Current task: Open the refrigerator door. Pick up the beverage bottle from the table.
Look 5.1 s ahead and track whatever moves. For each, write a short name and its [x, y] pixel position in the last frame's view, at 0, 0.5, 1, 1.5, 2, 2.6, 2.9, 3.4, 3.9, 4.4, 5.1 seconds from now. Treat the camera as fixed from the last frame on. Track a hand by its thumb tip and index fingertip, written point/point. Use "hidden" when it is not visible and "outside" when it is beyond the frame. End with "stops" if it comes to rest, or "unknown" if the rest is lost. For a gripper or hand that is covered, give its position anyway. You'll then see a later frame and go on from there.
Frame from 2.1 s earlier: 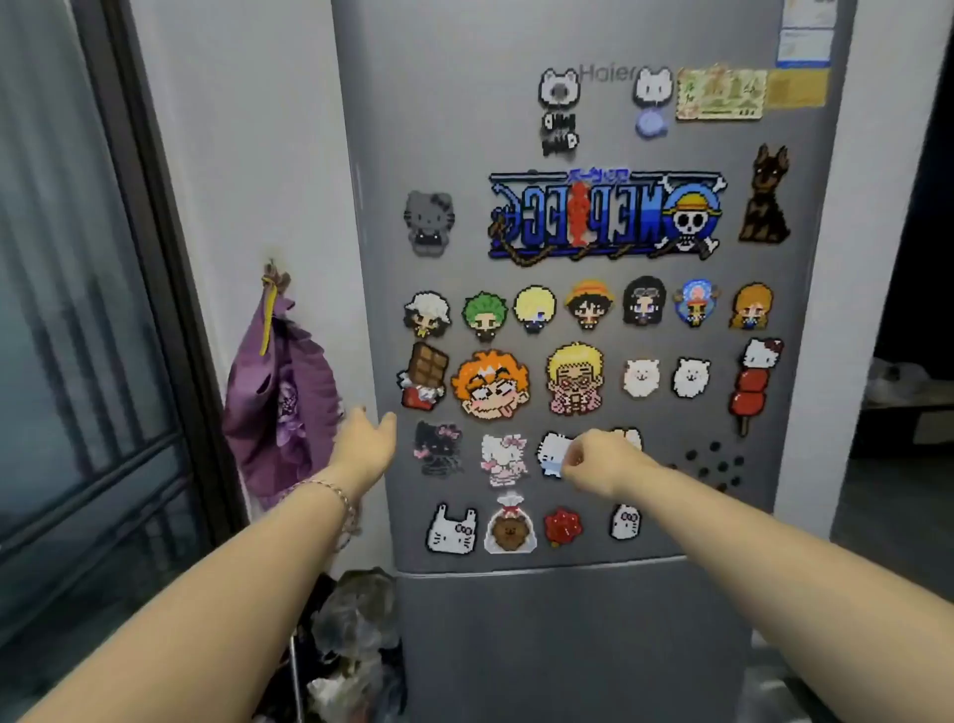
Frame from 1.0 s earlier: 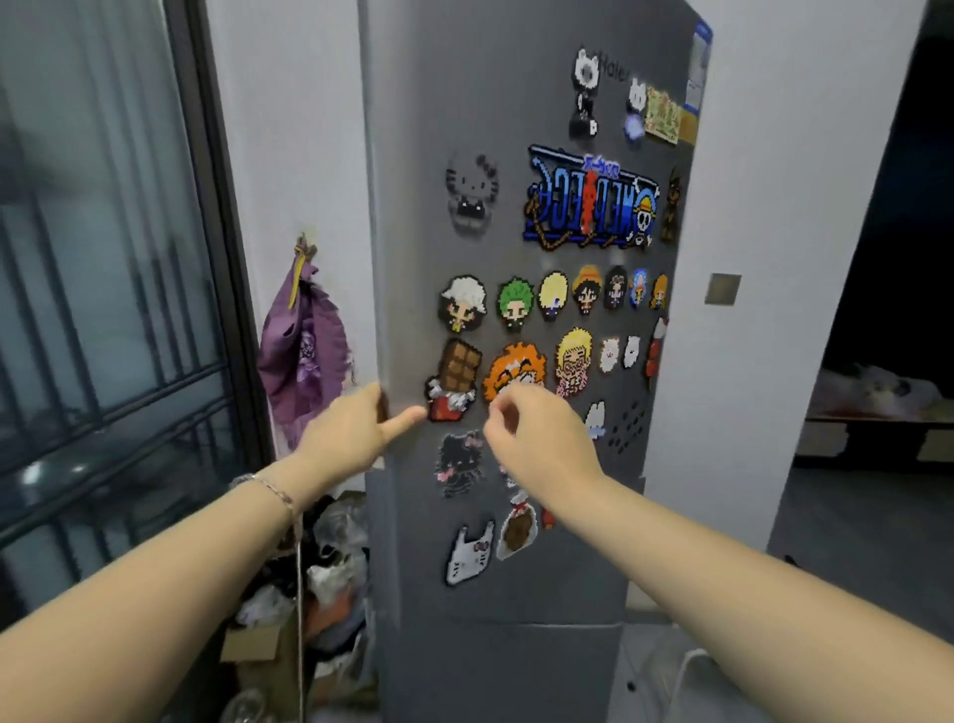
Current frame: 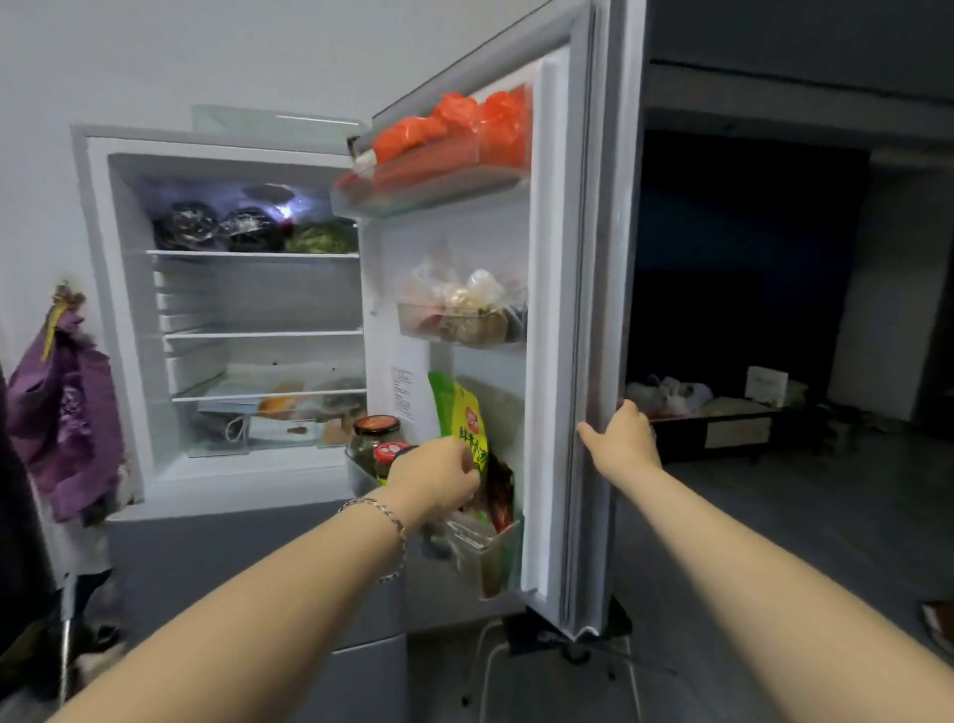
grey refrigerator door with magnets: [492, 313] [506, 324] [482, 355] stops
left hand: [472, 467]/[466, 482] [473, 465]/[470, 481] outside unknown
right hand: [581, 418]/[624, 400] [622, 404]/[654, 381] [191, 670]/[200, 676] unknown

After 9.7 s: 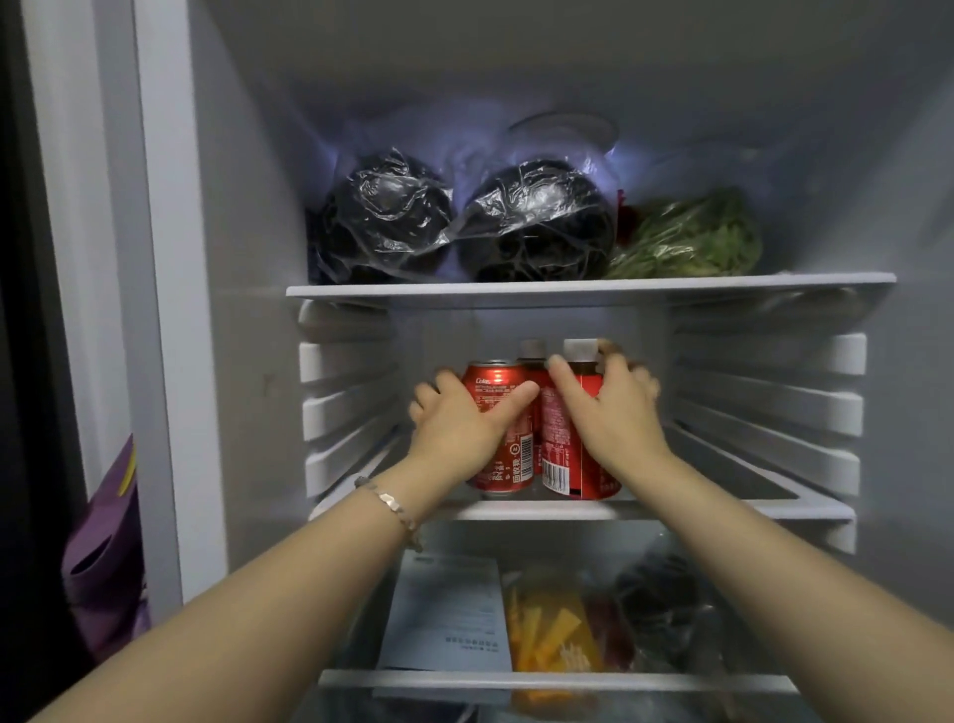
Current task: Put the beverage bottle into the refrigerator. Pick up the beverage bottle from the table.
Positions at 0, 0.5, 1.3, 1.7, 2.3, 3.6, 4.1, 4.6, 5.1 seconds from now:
bunch of red can and two red bottles: [537, 425] [517, 401] [816, 656] stops
left hand: [535, 389]/[461, 378] [506, 422]/[475, 404] outside unknown
right hand: [547, 360]/[587, 343] [541, 398]/[568, 367] outside unknown

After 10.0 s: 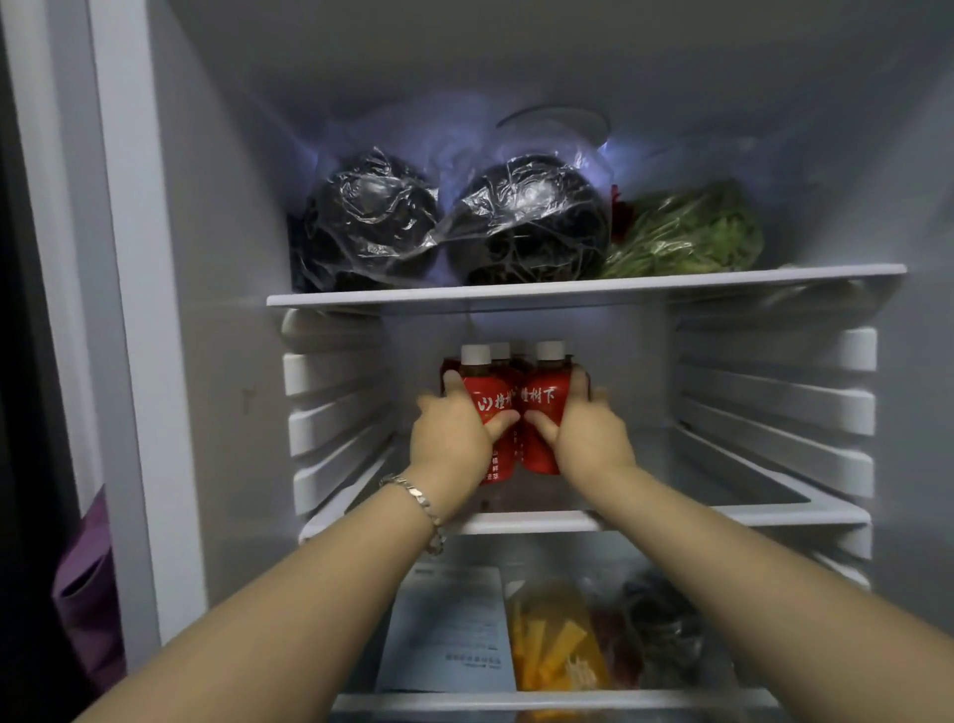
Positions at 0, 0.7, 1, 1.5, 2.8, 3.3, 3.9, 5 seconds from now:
bunch of three red juice bottles: [514, 414] [488, 413] stops
left hand: [517, 410]/[453, 381] [318, 608]/[304, 655] unknown
right hand: [528, 409]/[576, 368] [390, 598]/[402, 620] unknown

